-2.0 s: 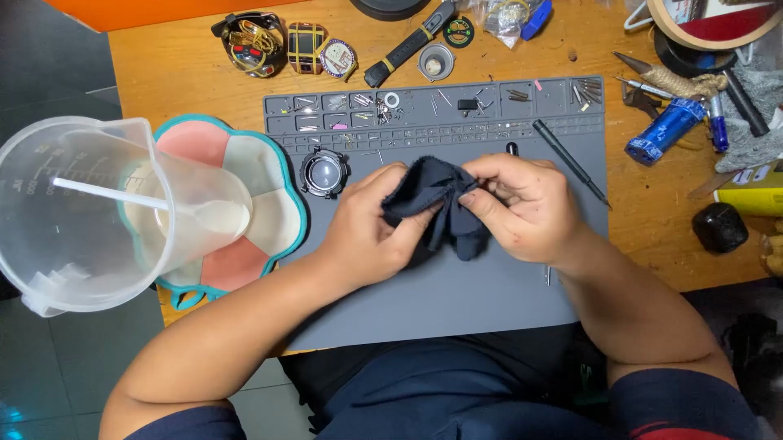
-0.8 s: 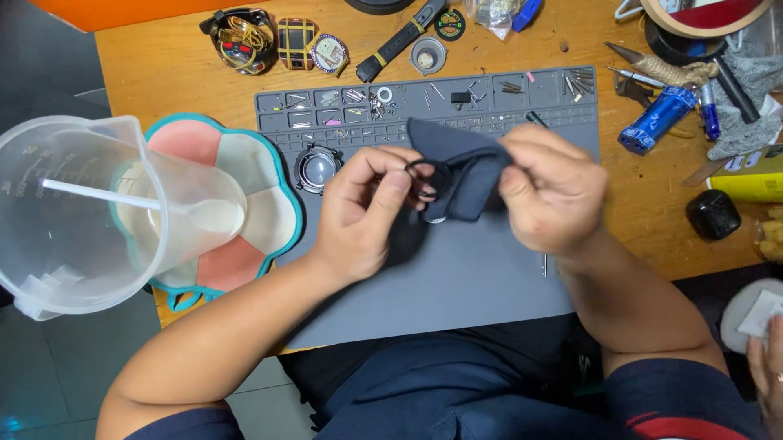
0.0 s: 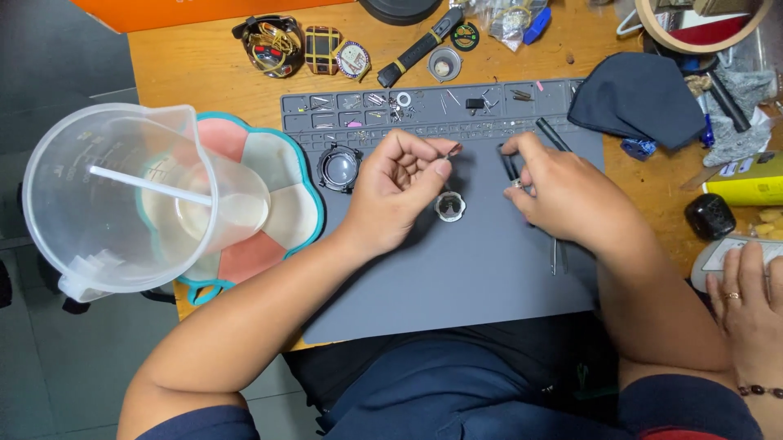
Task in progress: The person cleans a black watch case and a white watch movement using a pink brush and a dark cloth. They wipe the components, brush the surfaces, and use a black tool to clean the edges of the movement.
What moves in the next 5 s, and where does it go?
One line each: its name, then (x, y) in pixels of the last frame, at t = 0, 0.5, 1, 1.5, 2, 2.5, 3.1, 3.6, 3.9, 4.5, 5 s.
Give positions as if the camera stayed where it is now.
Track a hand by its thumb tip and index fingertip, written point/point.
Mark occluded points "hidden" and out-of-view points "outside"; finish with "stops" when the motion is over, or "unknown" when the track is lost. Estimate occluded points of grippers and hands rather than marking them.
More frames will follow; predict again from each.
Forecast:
thin black watch ring: (448, 154) (449, 151) (447, 149) (447, 149) (454, 153) (449, 153) (448, 158) (447, 156) (449, 159) (438, 151) (458, 176)
pink-tipped brush: (510, 166) (502, 133) (507, 135) (496, 157) (514, 152) (537, 138) (538, 136) (517, 138) (520, 134) (559, 118) (585, 123)
left hand: (443, 170)/(431, 161) (460, 176)/(432, 129) (460, 174)/(422, 119) (457, 175)/(424, 120) (460, 181)/(433, 125) (456, 186)/(406, 116) (448, 180)/(413, 105) (447, 176)/(418, 108) (448, 179)/(421, 110) (434, 159)/(439, 131) (453, 188)/(427, 105)
right hand: (510, 195)/(511, 157) (490, 146)/(496, 121) (493, 136)/(503, 121) (481, 159)/(492, 144) (497, 158)/(507, 141) (520, 142)/(541, 123) (520, 137)/(540, 118) (506, 136)/(513, 123) (504, 134)/(515, 118) (559, 138)/(563, 118) (472, 215)/(475, 141)

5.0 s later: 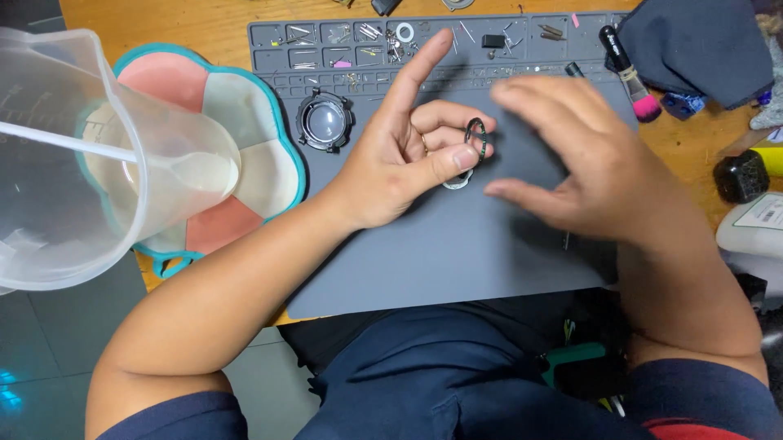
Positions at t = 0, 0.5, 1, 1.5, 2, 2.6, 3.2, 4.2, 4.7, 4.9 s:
thin black watch ring: (475, 139) (507, 104) (531, 102) (518, 105) (486, 126) (489, 115) (498, 117) (517, 114) (495, 117) (490, 117)
black watch case: (325, 121) (325, 121) (381, 112) (448, 102) (438, 111) (432, 110) (463, 122) (463, 103) (478, 98) (477, 97)
left hand: (468, 156)/(439, 41) (458, 148)/(441, 104) (354, 146)/(339, 81) (474, 128)/(457, 66) (468, 129)/(455, 81) (456, 123)/(443, 80) (436, 144)/(461, 76) (440, 104)/(454, 72) (454, 126)/(460, 86) (461, 125)/(453, 58)
right hand: (488, 190)/(501, 93) (493, 134)/(505, 66) (518, 144)/(554, 74) (495, 132)/(528, 109) (459, 155)/(505, 129) (501, 113)/(515, 92) (502, 118)/(523, 107) (537, 94)/(529, 84) (512, 114)/(522, 97) (509, 116)/(527, 100)

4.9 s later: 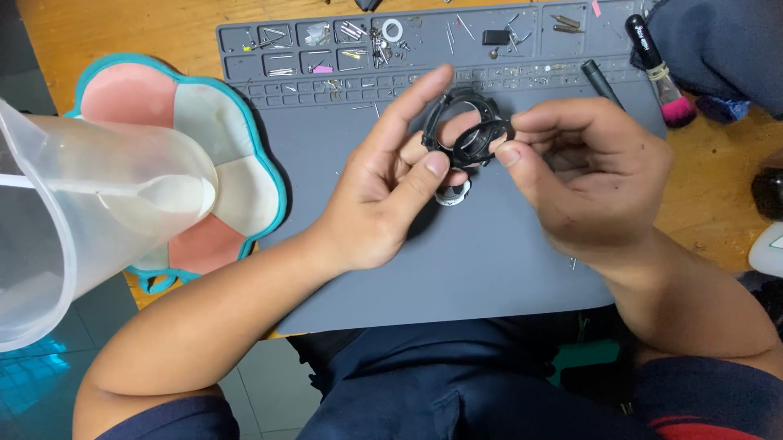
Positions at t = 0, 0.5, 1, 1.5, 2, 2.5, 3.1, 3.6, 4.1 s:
thin black watch ring: (481, 142) (474, 143) (471, 151) (470, 151) (470, 150) (468, 153) (458, 152) (451, 149) (450, 147)
black watch case: (460, 127) (467, 137) (466, 146) (465, 146) (463, 145) (461, 148) (450, 147) stops
left hand: (441, 159)/(436, 75) (448, 174)/(446, 103) (454, 186)/(448, 113) (452, 183)/(448, 116) (454, 180)/(446, 118) (451, 179)/(445, 121) (443, 165)/(436, 124) (438, 177)/(429, 119) (439, 180)/(432, 118)
right hand: (503, 141)/(524, 123) (501, 140)/(514, 129) (496, 150)/(509, 136) (496, 152)/(508, 135) (494, 150)/(506, 135) (493, 151)/(502, 138) (479, 150)/(487, 145) (465, 158)/(477, 139) (468, 155)/(480, 139)

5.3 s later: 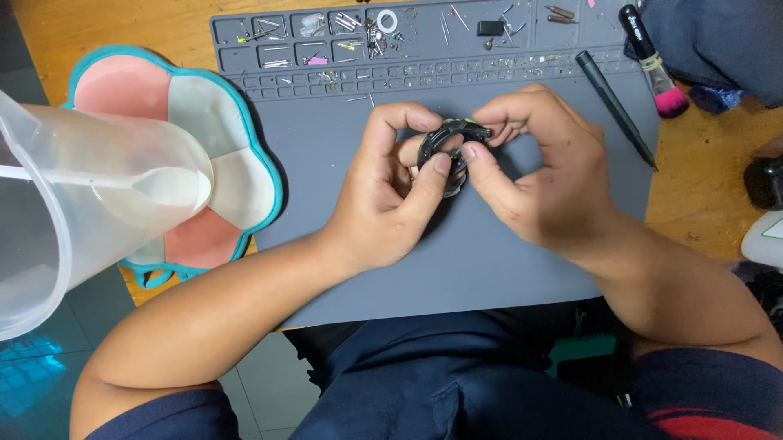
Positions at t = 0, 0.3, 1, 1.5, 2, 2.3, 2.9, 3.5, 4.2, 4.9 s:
black watch case: (453, 143) (462, 154) (520, 95) (495, 131) (468, 155) stops
white watch movement: (453, 185) (453, 185) (453, 185) (447, 180) (432, 166) (434, 160) (425, 154) (423, 149) (418, 149) (410, 152)
left hand: (444, 163)/(434, 132) (454, 176)/(446, 144) (436, 166)/(427, 121) (450, 202)/(441, 159) (438, 181)/(417, 146) (438, 176)/(422, 136) (430, 165)/(415, 130) (421, 161)/(415, 118) (417, 157)/(411, 121) (473, 217)/(475, 185)
right hand: (475, 141)/(478, 123) (474, 154)/(489, 129) (504, 127)/(546, 54) (480, 157)/(501, 91) (473, 158)/(516, 70) (496, 198)/(499, 65) (471, 204)/(466, 97) (491, 195)/(483, 86) (486, 195)/(471, 100) (525, 72)/(521, 25)

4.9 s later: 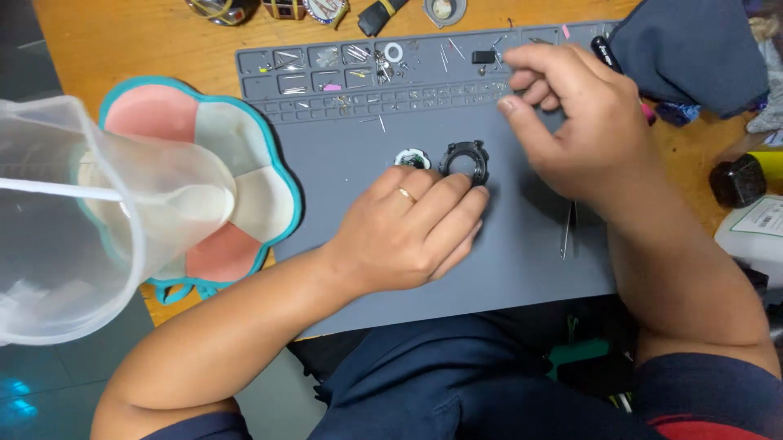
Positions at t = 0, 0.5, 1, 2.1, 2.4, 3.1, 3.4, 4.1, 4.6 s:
dark navy cloth: (690, 49) (690, 49) (690, 49) (690, 49) (690, 49) (676, 67) (671, 74) (469, 176) (476, 161)
green and black watch dial: hidden outside outside (525, 3) (474, 160) (448, 141) (460, 166) hidden hidden
left hand: (479, 216)/(480, 188) (471, 232)/(471, 212) (494, 262)/(474, 221) (462, 190)/(462, 170) (462, 170)/(453, 173) (435, 152)/(422, 160) (436, 177)/(434, 175) (454, 189)/(445, 195) (426, 177)/(440, 164)
right hand: (516, 91)/(510, 52) outside outside (526, 8)/(548, 18) (493, 157)/(496, 143) unknown

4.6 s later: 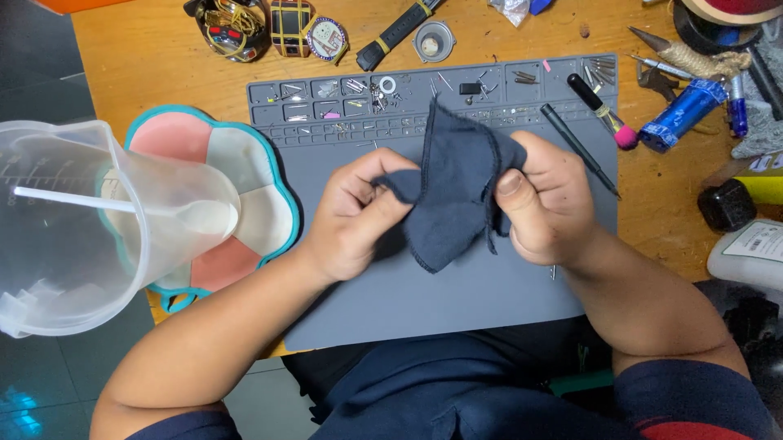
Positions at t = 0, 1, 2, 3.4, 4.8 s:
dark navy cloth: (455, 183) (446, 191) (447, 205) (439, 199) (435, 197)
left hand: (413, 198)/(427, 187) (437, 202)/(433, 192) (434, 205)/(430, 195) (431, 197)/(428, 192) (436, 205)/(426, 189)
right hand: (496, 161)/(496, 190) (463, 167)/(461, 179) (463, 184)/(461, 190) (461, 179)/(459, 191) (452, 180)/(468, 191)

